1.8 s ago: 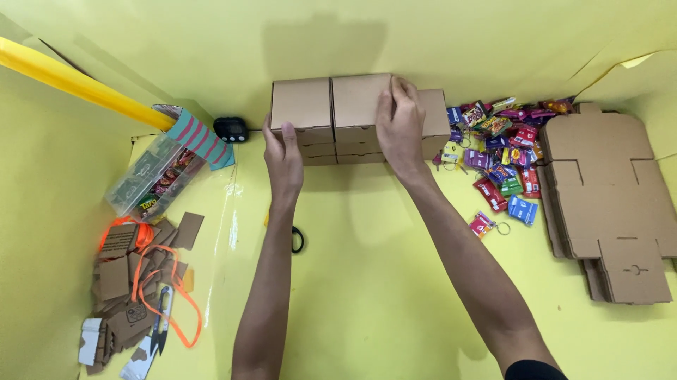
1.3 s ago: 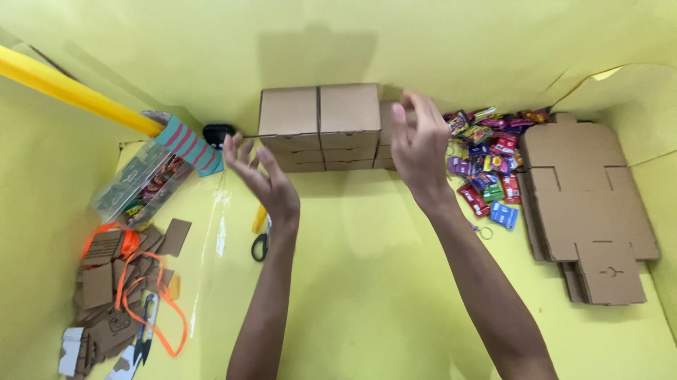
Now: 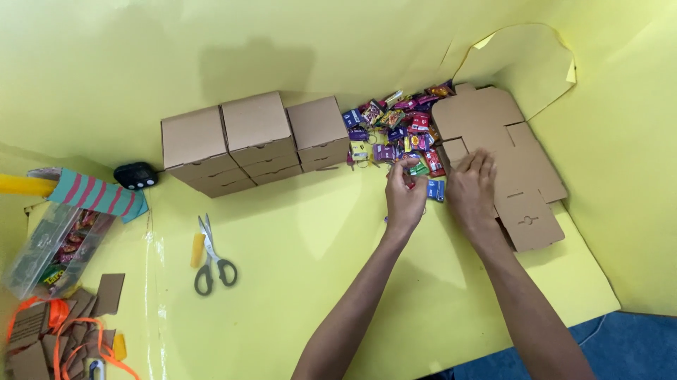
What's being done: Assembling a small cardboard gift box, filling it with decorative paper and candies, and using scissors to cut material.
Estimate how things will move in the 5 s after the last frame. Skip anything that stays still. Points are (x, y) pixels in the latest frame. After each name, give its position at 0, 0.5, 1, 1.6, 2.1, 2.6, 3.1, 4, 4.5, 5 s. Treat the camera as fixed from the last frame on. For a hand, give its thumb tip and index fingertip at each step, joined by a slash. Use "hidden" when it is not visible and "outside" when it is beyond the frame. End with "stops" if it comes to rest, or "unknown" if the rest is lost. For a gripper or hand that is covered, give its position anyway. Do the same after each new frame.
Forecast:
foldable brown cardboard box: (501, 166) (496, 161) (465, 151) (448, 164) (364, 162) (349, 181) (306, 195) (292, 199) (287, 203) (304, 195)
left hand: (423, 181)/(419, 162) (440, 182)/(439, 164) (467, 154)/(452, 131) (407, 162)/(410, 138) (298, 174)/(299, 147) (304, 210)/(312, 170) (268, 213)/(269, 195) (256, 235)/(256, 192) (240, 233)/(254, 198) (277, 245)/(268, 190)
right hand: (450, 175)/(472, 157) (464, 157)/(465, 166) (479, 121)/(467, 134) (496, 134)/(519, 127) (423, 150)/(405, 124) (387, 165)/(357, 164) (339, 172)/(327, 181) (322, 222)/(312, 179) (307, 273)/(304, 182) (327, 229)/(335, 166)

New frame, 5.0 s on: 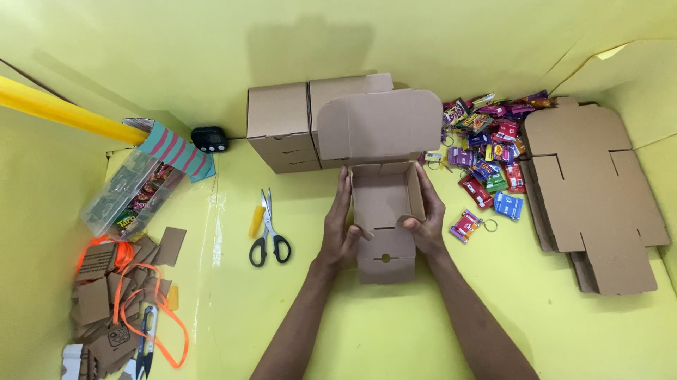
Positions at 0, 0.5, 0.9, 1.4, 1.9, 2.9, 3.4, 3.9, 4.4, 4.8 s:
foldable brown cardboard box: (382, 188) (379, 186) (380, 183) (386, 182) (397, 175) (394, 181) (373, 212) (381, 219) (369, 192) (362, 191)
left hand: (358, 236)/(352, 177) (357, 227)/(344, 185) (350, 226)/(350, 223) (361, 222)/(353, 198) (372, 226)/(376, 221) (379, 227)/(333, 189) (361, 217)/(361, 209) (358, 222)/(350, 197) (355, 212)/(336, 174) (341, 203)/(335, 180)
right hand: (405, 228)/(419, 164) (410, 234)/(413, 165) (418, 223)/(421, 164) (417, 224)/(421, 164) (433, 210)/(436, 162) (400, 212)/(423, 177) (410, 209)/(433, 174) (385, 210)/(399, 178) (387, 204)/(394, 167) (390, 196)/(389, 174)

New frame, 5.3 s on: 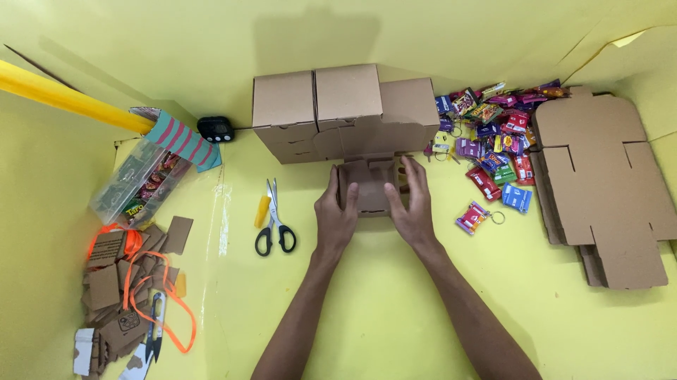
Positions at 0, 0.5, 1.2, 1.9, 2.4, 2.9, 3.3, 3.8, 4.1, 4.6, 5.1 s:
black-handled scissors: (274, 218) (274, 218) (279, 215) (339, 184) (380, 150) (381, 150) (386, 149) (401, 145) (397, 155) stops
folded yellow paper strip: (262, 211) (258, 206) (253, 200) (312, 172) (350, 164) (358, 172) (365, 175) (368, 173) (370, 180) (371, 178) (366, 186)
left hand: (356, 187)/(337, 169) (255, 192)/(256, 187) (253, 202)/(253, 205) (309, 177)/(311, 182) (354, 171)/(352, 162) (355, 177)/(365, 178) (361, 179)/(372, 185) (364, 181)/(368, 174) (371, 185)/(374, 184) (365, 184)/(367, 180) (376, 190)/(371, 172)
right hand: (388, 183)/(403, 156) (320, 227)/(312, 221) (278, 238)/(293, 221) (334, 195)/(341, 188) (368, 171)/(373, 137) (366, 175)/(372, 147) (370, 175)/(377, 148) (379, 168)/(388, 144) (376, 179)/(386, 153) (376, 174)/(388, 151) (380, 178)/(389, 157)

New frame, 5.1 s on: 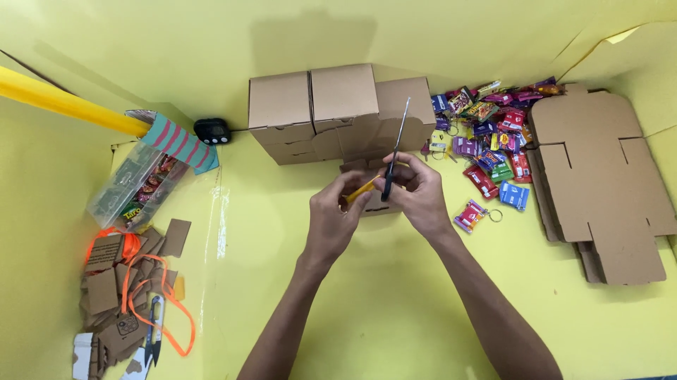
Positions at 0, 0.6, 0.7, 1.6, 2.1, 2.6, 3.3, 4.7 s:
black-handled scissors: (394, 158) (386, 176) (388, 170) (380, 206) (382, 210) (378, 215) (374, 228) (372, 222)
folded yellow paper strip: (361, 190) (362, 183) (371, 187) (357, 185) (357, 192) (356, 195) (354, 204) (343, 205)
left hand: (371, 193)/(367, 175) (358, 184)/(367, 186) (370, 188)/(377, 194) (359, 187)/(368, 191) (360, 191)/(369, 196) (359, 195)/(369, 201) (357, 206)/(364, 215) (354, 199)/(361, 210)
right hand: (375, 181)/(384, 160) (378, 198)/(384, 168) (375, 193)/(382, 166) (373, 234)/(376, 212) (376, 234)/(372, 216) (371, 235)/(368, 221) (369, 246)/(366, 245) (365, 243)/(369, 240)

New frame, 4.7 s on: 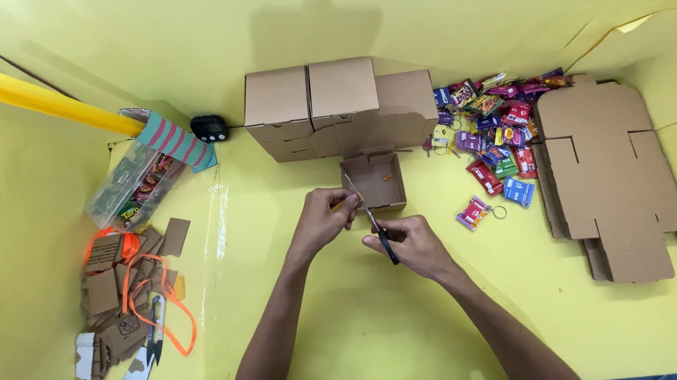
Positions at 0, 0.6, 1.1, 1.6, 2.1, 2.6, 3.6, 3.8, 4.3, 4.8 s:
folded yellow paper strip: (343, 204) (343, 205) (353, 187) (356, 193) (355, 199) (351, 192) (353, 196) (355, 198) (349, 193) (358, 188)
left hand: (354, 198)/(362, 210) (354, 201)/(360, 213) (348, 189)/(358, 191) (353, 194)/(363, 199) (352, 198)/(361, 207) (348, 191)/(357, 199) (355, 193)/(362, 202) (356, 198)/(362, 207) (350, 189)/(359, 194) (353, 186)/(361, 193)
right hand: (366, 242)/(370, 240) (369, 245)/(375, 249) (366, 242)/(366, 218) (365, 240)/(364, 224) (367, 242)/(375, 245) (363, 243)/(368, 236) (364, 239)/(373, 240) (365, 241)/(376, 248) (364, 240)/(371, 242) (364, 240)/(363, 216)

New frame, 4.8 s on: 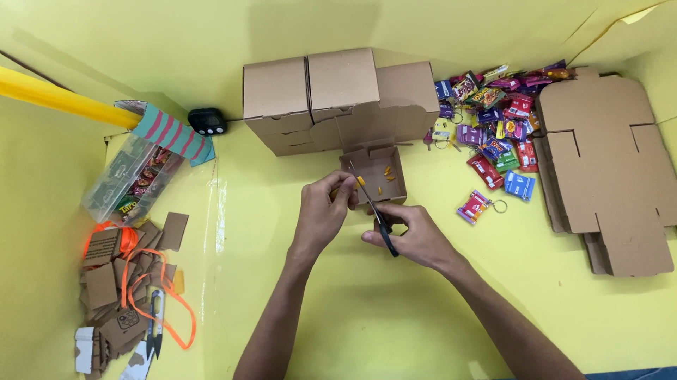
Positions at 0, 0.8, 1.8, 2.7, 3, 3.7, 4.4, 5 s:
right hand: (363, 235)/(363, 211) (363, 235)/(371, 236) (363, 236)/(367, 229) (365, 229)/(372, 226) (366, 234)/(374, 236) (370, 228)/(375, 227) (368, 232)/(370, 218) (369, 231)/(370, 220)

